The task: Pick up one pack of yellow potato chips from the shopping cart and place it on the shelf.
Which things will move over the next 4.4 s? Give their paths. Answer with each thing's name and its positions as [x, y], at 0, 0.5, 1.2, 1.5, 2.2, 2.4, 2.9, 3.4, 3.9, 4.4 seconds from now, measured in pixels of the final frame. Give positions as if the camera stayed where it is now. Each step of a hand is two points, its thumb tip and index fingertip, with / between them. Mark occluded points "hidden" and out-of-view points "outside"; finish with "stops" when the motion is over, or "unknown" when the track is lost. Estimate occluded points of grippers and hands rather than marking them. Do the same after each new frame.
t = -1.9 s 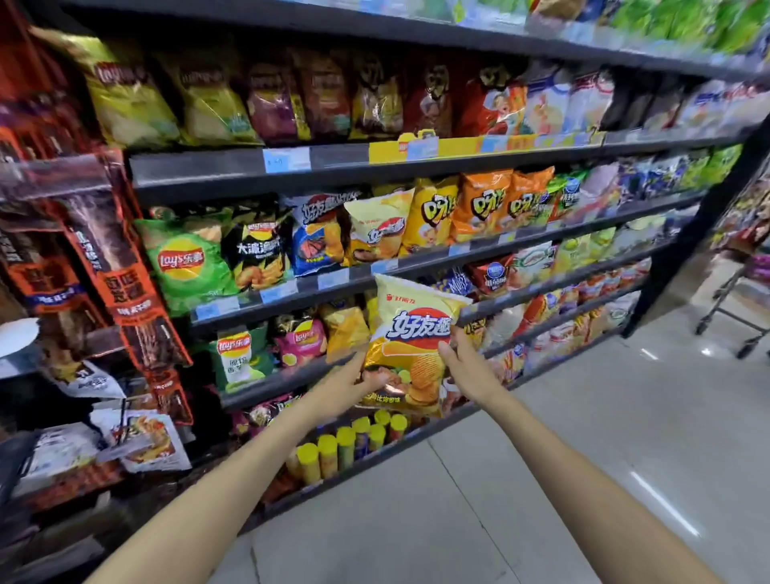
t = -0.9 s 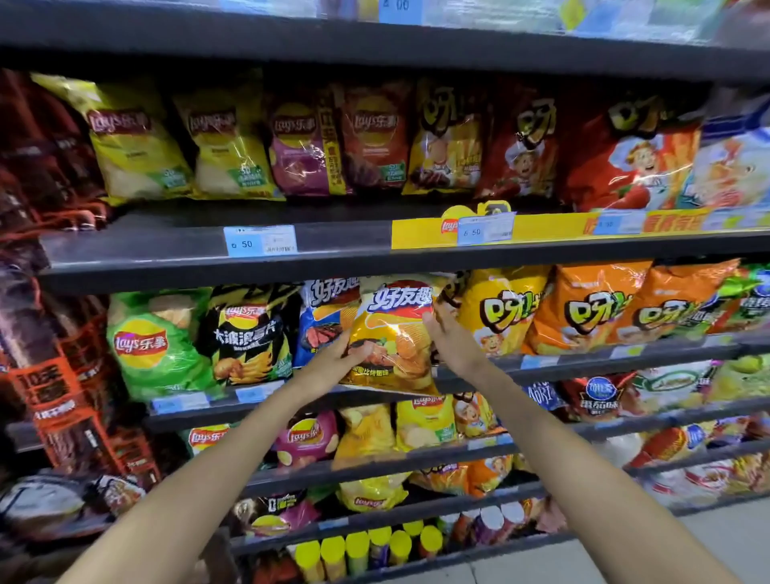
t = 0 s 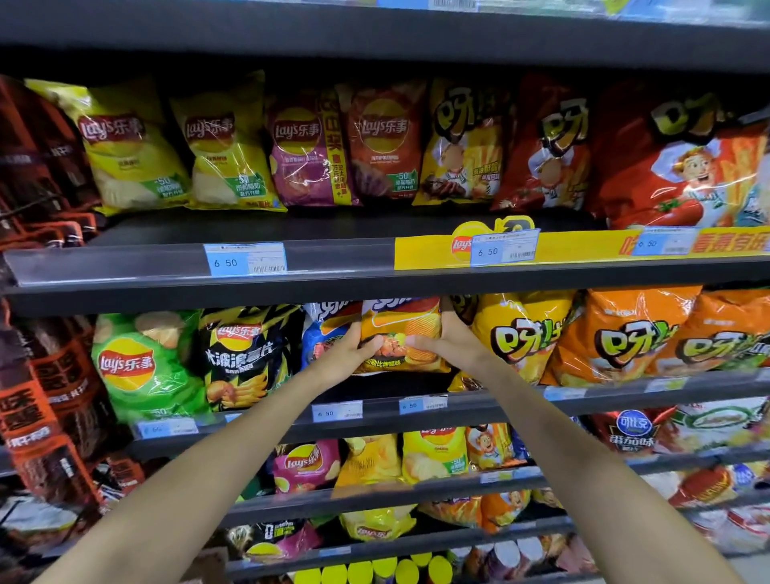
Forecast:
yellow Orion chip bag: [401, 334] [414, 342] [409, 344] [405, 344] [419, 343] [419, 342] [423, 340] [423, 340] hidden hidden
left hand: [384, 338]/[377, 329] [400, 370]/[382, 324] [356, 369]/[351, 341] [381, 377]/[374, 337] [398, 376]/[387, 336] [397, 382]/[386, 344] [369, 448]/[361, 403] outside unknown
right hand: [405, 342]/[423, 323] [419, 373]/[447, 315] [415, 372]/[443, 317] [408, 374]/[438, 322] [421, 373]/[453, 326] [425, 377]/[454, 335] [441, 433]/[440, 412] outside unknown

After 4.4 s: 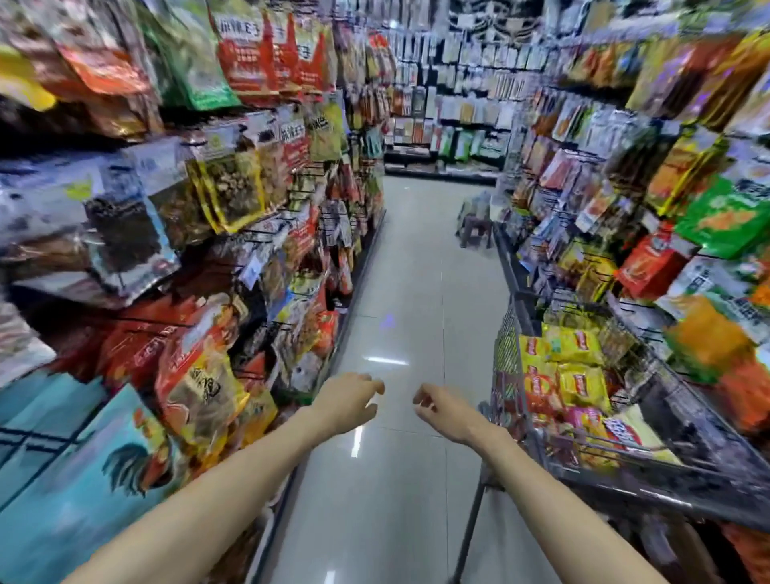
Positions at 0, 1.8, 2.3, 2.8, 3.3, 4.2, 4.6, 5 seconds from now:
yellow Orion chip bag: [635, 438] [619, 429] [617, 443] [621, 440] [614, 409] outside outside hidden
left hand: [376, 401]/[382, 385] [597, 374]/[602, 381] unknown
right hand: [417, 409]/[417, 406] [624, 428]/[626, 439] [619, 446]/[637, 468] [618, 430]/[631, 450] [637, 379]/[637, 403] [638, 436]/[690, 520] outside unknown

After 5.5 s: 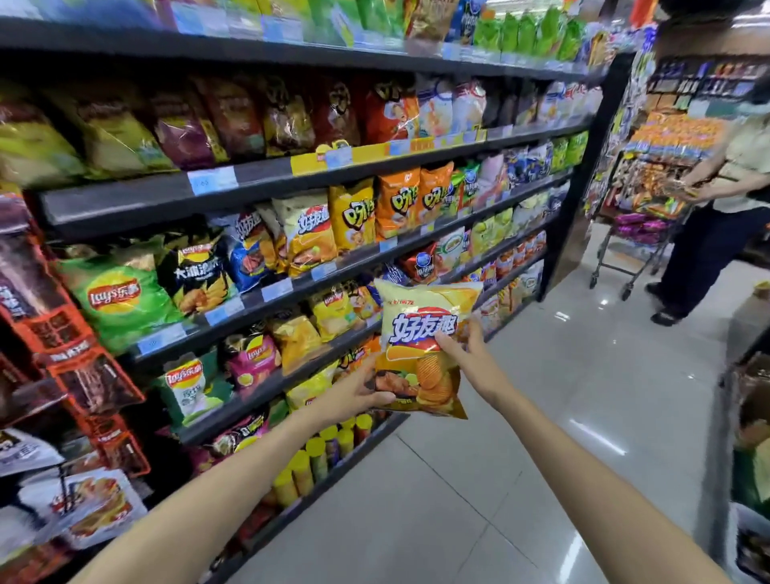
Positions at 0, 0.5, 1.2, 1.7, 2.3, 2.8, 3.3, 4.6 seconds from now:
yellow Orion chip bag: [422, 348] [362, 258] [290, 238] [283, 240] [284, 240] [264, 239] [253, 242] [262, 243]
left hand: [399, 390]/[390, 348] [360, 294]/[334, 272] [284, 271]/[260, 251] [249, 263]/[233, 254] [241, 262]/[227, 264] [253, 260]/[234, 248] [250, 279]/[217, 245] [273, 339]/[255, 324]
right hand: [428, 325]/[454, 301] [370, 244]/[384, 233] [295, 216]/[312, 212] [290, 217]/[307, 209] [294, 222]/[308, 211] [268, 223]/[277, 222] [257, 222]/[261, 221] [298, 311]/[285, 309]

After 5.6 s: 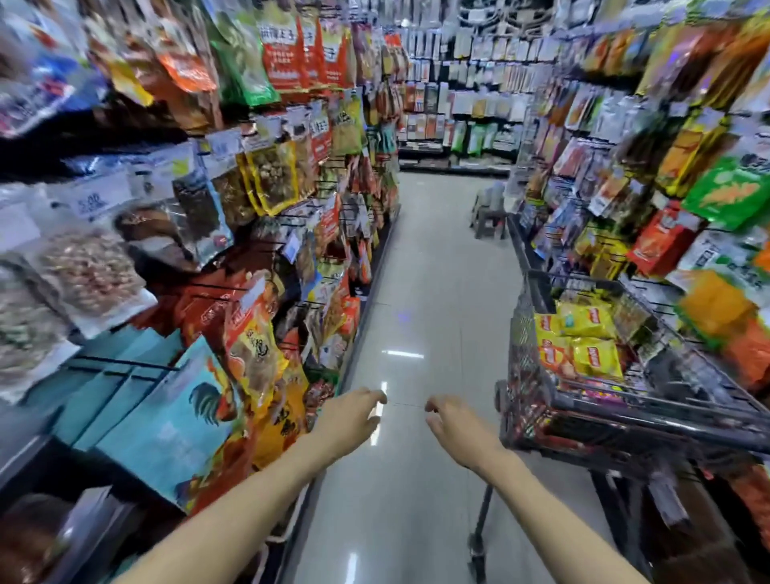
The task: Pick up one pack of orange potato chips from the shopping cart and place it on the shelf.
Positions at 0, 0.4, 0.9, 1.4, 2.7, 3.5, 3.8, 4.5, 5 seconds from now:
orange Lay's chip bag: [555, 359] [555, 359] [555, 359] hidden [546, 353] [537, 364] [562, 351] [619, 313] [566, 340]
left hand: [377, 409]/[382, 391] [377, 341]/[382, 331] [422, 266]/[424, 262] [480, 238]/[485, 237] [543, 326]/[550, 335] [531, 346]/[541, 353] [558, 328]/[569, 337] [605, 276]/[630, 292] [558, 286]/[595, 304]
right hand: [428, 408]/[426, 404] [411, 350]/[412, 348] [456, 271]/[455, 273] [516, 248]/[516, 253] [554, 354]/[555, 364] [548, 358]/[552, 379] [573, 342]/[575, 363] [603, 293]/[612, 303] [534, 307]/[540, 326]

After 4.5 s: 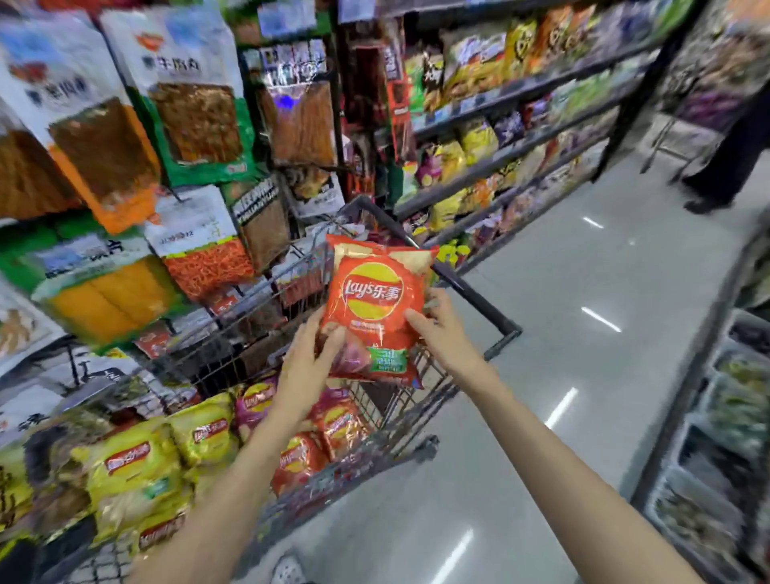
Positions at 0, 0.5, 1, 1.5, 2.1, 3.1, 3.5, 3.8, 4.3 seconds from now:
orange Lay's chip bag: [374, 309] [585, 274] [698, 194] [669, 130] [620, 73] outside outside outside outside
left hand: [342, 328]/[330, 306] [595, 286]/[573, 252] [703, 185]/[698, 161] [679, 119]/[666, 103] [635, 60]/[619, 49] outside outside outside outside
right hand: [406, 310]/[416, 297] [679, 276]/[685, 263] outside [727, 114]/[729, 109] [661, 52]/[658, 46] outside outside outside outside

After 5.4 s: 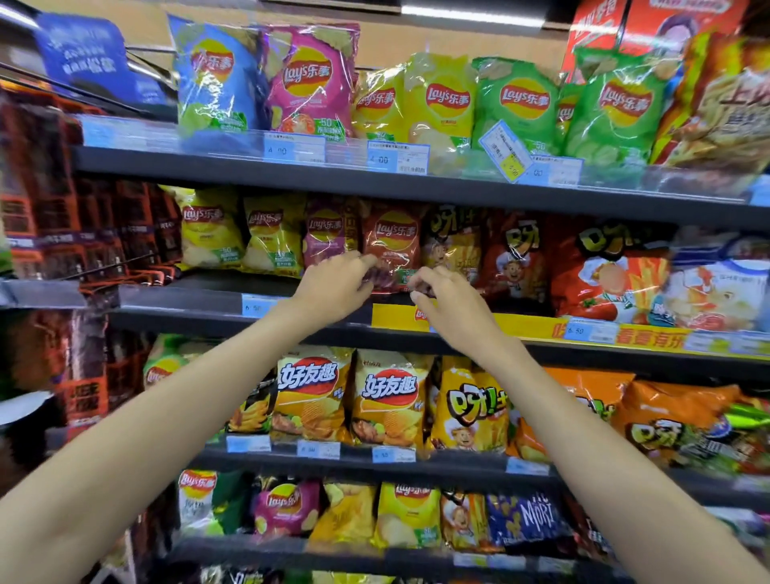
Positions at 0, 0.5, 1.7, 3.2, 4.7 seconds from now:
left hand: [370, 283]/[376, 263] [274, 443]/[284, 406] unknown
right hand: [414, 290]/[410, 285] [356, 455]/[354, 443] unknown

